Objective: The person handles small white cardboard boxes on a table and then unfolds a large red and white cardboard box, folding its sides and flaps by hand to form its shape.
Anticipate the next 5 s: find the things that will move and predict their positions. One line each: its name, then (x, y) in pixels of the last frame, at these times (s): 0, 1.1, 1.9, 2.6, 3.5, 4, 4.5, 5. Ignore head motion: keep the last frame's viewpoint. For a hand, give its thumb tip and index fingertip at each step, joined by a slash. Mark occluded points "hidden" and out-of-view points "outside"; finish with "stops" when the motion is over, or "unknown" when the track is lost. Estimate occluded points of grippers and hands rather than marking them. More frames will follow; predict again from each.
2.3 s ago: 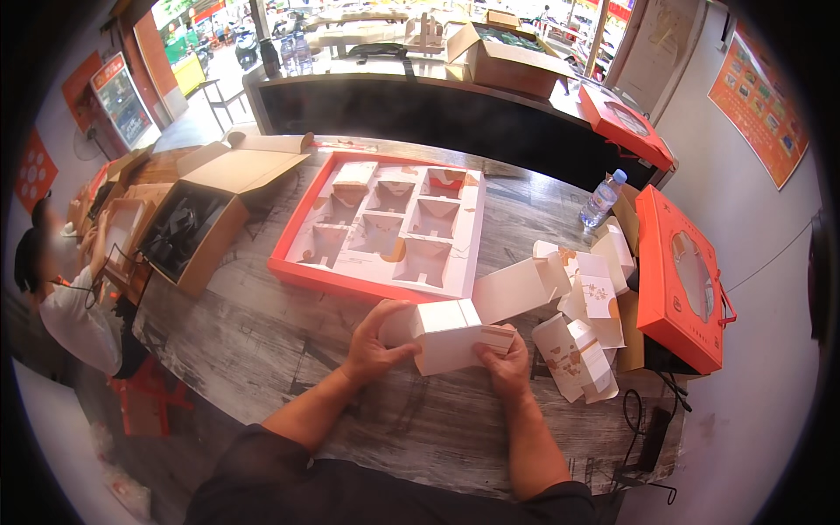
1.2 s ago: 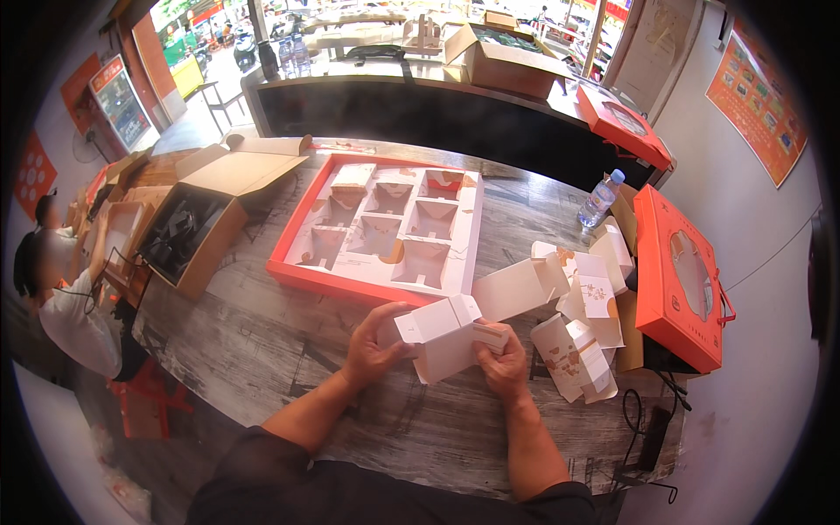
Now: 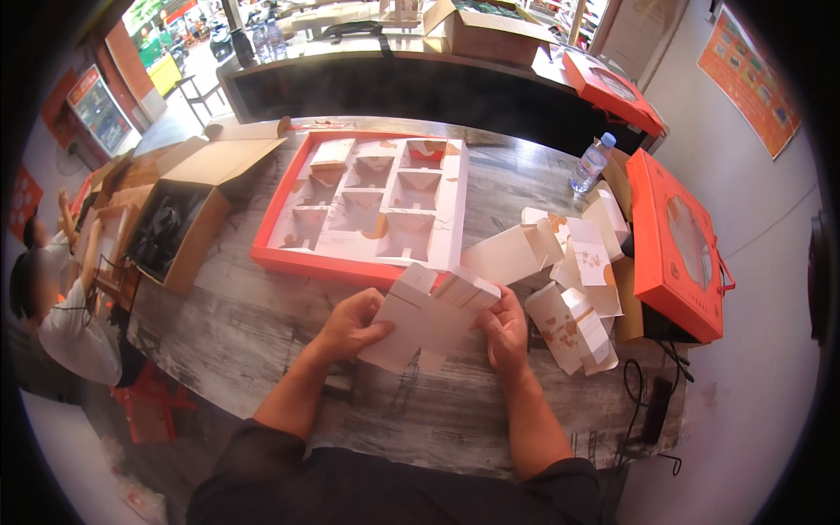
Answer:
small white cardboard box: (427, 319) (570, 264) (593, 272) stops
small white cardboard box: (331, 155) (331, 155) (331, 155) (327, 149) (342, 187) (440, 315) (450, 306) (446, 306)
left hand: (392, 326)/(389, 317) (365, 297)/(380, 271) (339, 186)/(327, 180) (331, 158)/(301, 143) (294, 196)/(342, 178) (395, 310)/(422, 290) (417, 324)/(410, 283) (412, 318)/(410, 284)
right hand: (478, 313)/(477, 290) (546, 291)/(541, 271) (473, 312)/(474, 311) (461, 319)/(465, 312) (456, 322)/(462, 308) (462, 332)/(475, 290) (475, 328)/(472, 292) (473, 324)/(479, 290)

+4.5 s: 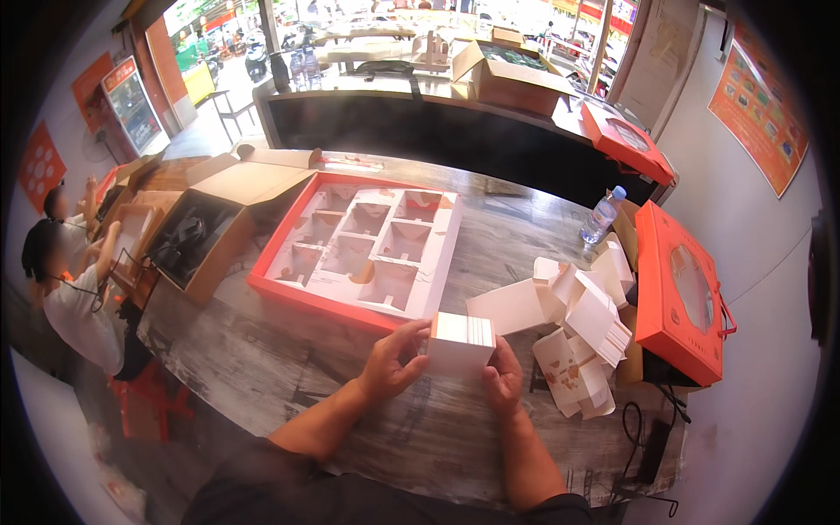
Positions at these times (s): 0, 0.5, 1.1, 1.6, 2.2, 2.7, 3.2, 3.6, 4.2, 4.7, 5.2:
small white cardboard box: (461, 344) (457, 343) (455, 345) (464, 363) (457, 464) (465, 431) (440, 379) (444, 366) (454, 357) stops
left hand: (428, 359)/(425, 320) (425, 353)/(425, 321) (427, 358)/(425, 321) (426, 356)/(426, 327) (450, 466)/(486, 416) (444, 444)/(474, 405) (415, 350)/(436, 347) (408, 362)/(424, 332) (424, 365)/(424, 326) (421, 362)/(425, 331) (428, 371)/(426, 337)
right hand: (482, 366)/(482, 333) (480, 362)/(489, 331) (477, 366)/(492, 328) (498, 360)/(503, 331) (484, 358)/(484, 338) (485, 357)/(487, 336) (465, 402)/(469, 348) (453, 391)/(470, 346) (499, 370)/(481, 349) (515, 347)/(491, 340) (496, 369)/(485, 350)

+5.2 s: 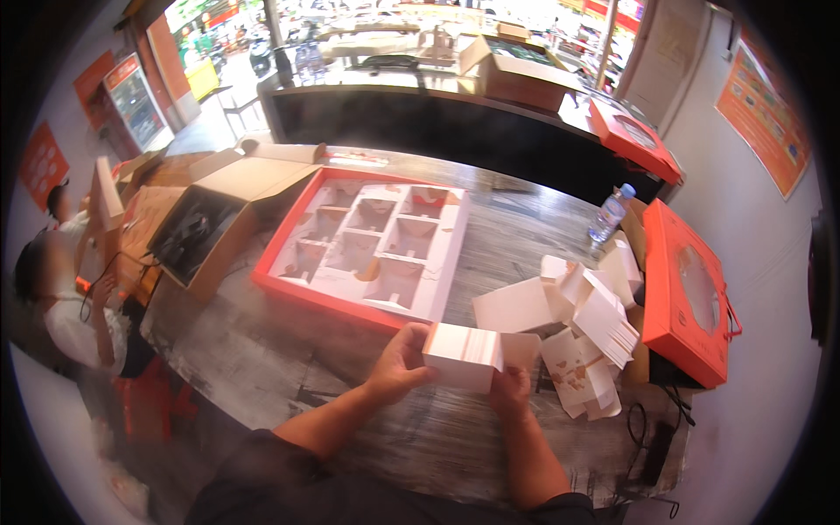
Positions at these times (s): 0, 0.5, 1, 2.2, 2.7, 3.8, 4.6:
small white cardboard box: (463, 357) (476, 365) (473, 347) (481, 345) (479, 336) (452, 397) (447, 373)
left hand: (436, 370)/(435, 336) (452, 388)/(443, 351) (448, 362)/(440, 353) (448, 368)/(450, 342) (439, 364)/(427, 321) (448, 401)/(461, 368) (426, 347)/(420, 333)
right hand: (504, 369)/(493, 348) (505, 365)/(495, 353) (506, 379)/(502, 338) (523, 346)/(501, 328) (532, 349)/(507, 323) (470, 392)/(460, 361) (467, 384)/(456, 375)

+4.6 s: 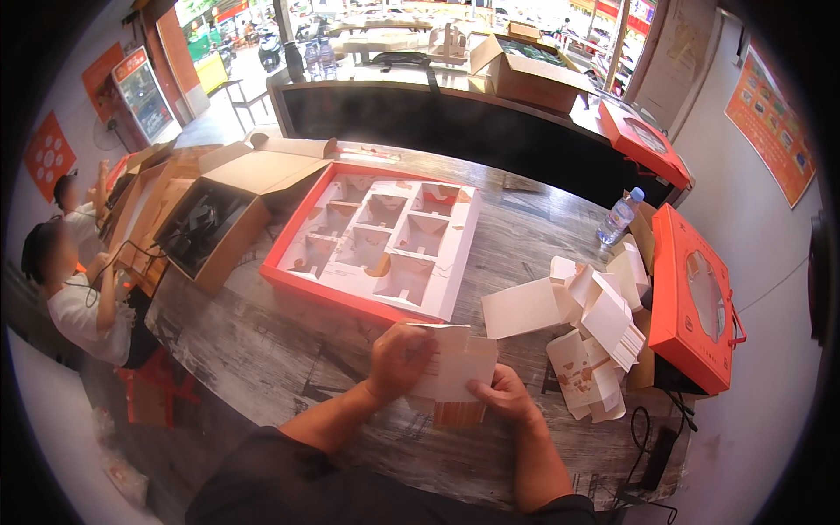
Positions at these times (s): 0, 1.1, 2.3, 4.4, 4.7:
small white cardboard box: (453, 371) (473, 323) (532, 250) stops
white compartment insert tray: (378, 240) (378, 240) (378, 240) (698, 297) (695, 302)
left hand: (432, 345)/(426, 332) (432, 340)/(437, 342) (503, 258)/(497, 234) (656, 307)/(669, 293) (482, 300)/(496, 277)
right hand: (472, 383)/(461, 374) (483, 363)/(474, 347) (491, 345)/(483, 335) (440, 382)/(446, 358) (452, 377)/(455, 345)

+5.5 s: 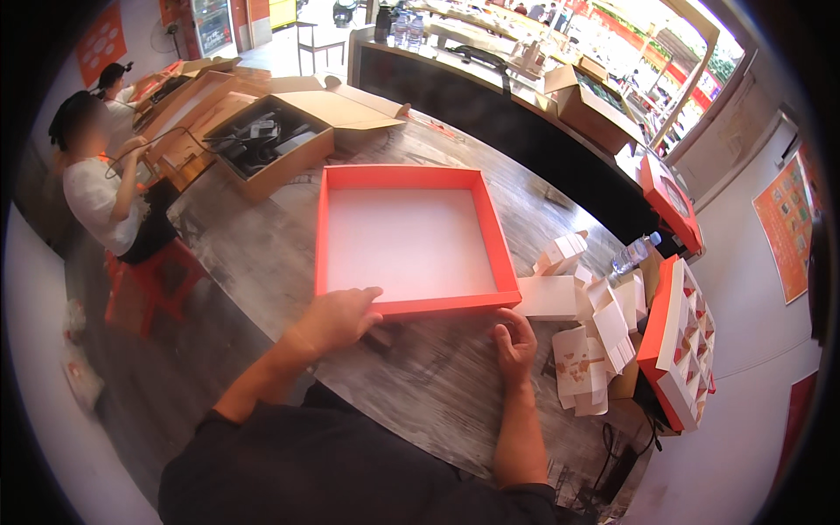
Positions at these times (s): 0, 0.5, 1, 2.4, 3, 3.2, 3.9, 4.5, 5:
large red and white cardboard box: (411, 241) (384, 271) (387, 296) (396, 320) (392, 321) (397, 318) (401, 323) (400, 329) (397, 330)
left hand: (377, 318)/(377, 292) (361, 376)/(368, 341) (299, 306)/(293, 271) (287, 299)/(294, 287) (344, 414)/(362, 382) (340, 408)/(367, 393) (347, 409)/(361, 402) (350, 409)/(365, 404) (347, 419)/(376, 385)
right hand: (497, 325)/(500, 310) (477, 334)/(483, 320) (393, 401)/(397, 372) (370, 411)/(378, 383) (379, 417)/(394, 399) (380, 420)/(396, 397) (381, 437)/(398, 401) (383, 439)/(393, 404) (381, 440)/(398, 398)

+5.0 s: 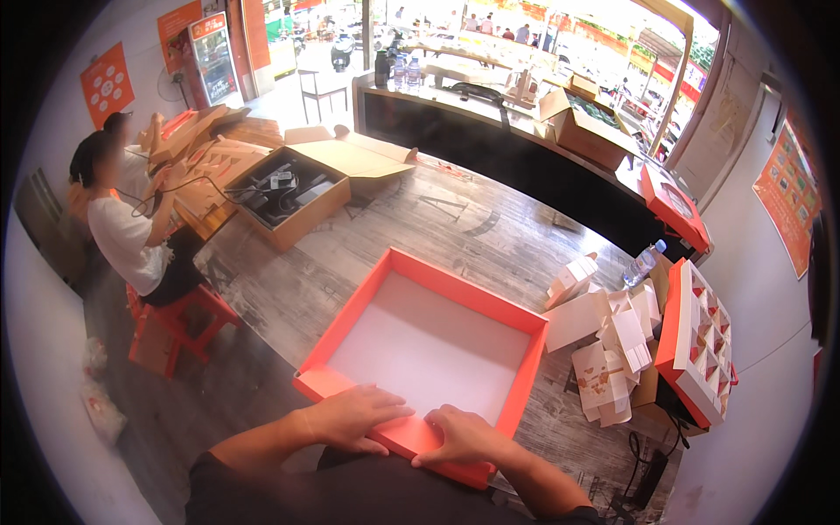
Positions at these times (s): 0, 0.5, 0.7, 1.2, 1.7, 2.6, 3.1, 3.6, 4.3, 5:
large red and white cardboard box: (427, 360) (420, 344) (415, 325) (405, 313) (397, 310) (393, 308) (397, 309) (391, 324) (435, 306) (449, 303)
left hand: (383, 446)/(409, 412) (370, 417)/(378, 391) (330, 373)/(332, 367) (286, 372)/(298, 363) (320, 369)/(312, 344) (331, 372)/(313, 343) (326, 370)/(310, 341) (293, 337)/(290, 317) (351, 350)/(348, 319) (409, 389)/(419, 375)
right hand: (416, 463)/(430, 425) (436, 458)/(434, 424) (466, 427)/(466, 399) (462, 386)/(455, 365) (419, 395)/(411, 382) (478, 326)/(486, 301) (491, 313)/(486, 295) (467, 365)/(479, 336) (443, 412)/(452, 376) (492, 378)/(495, 372)

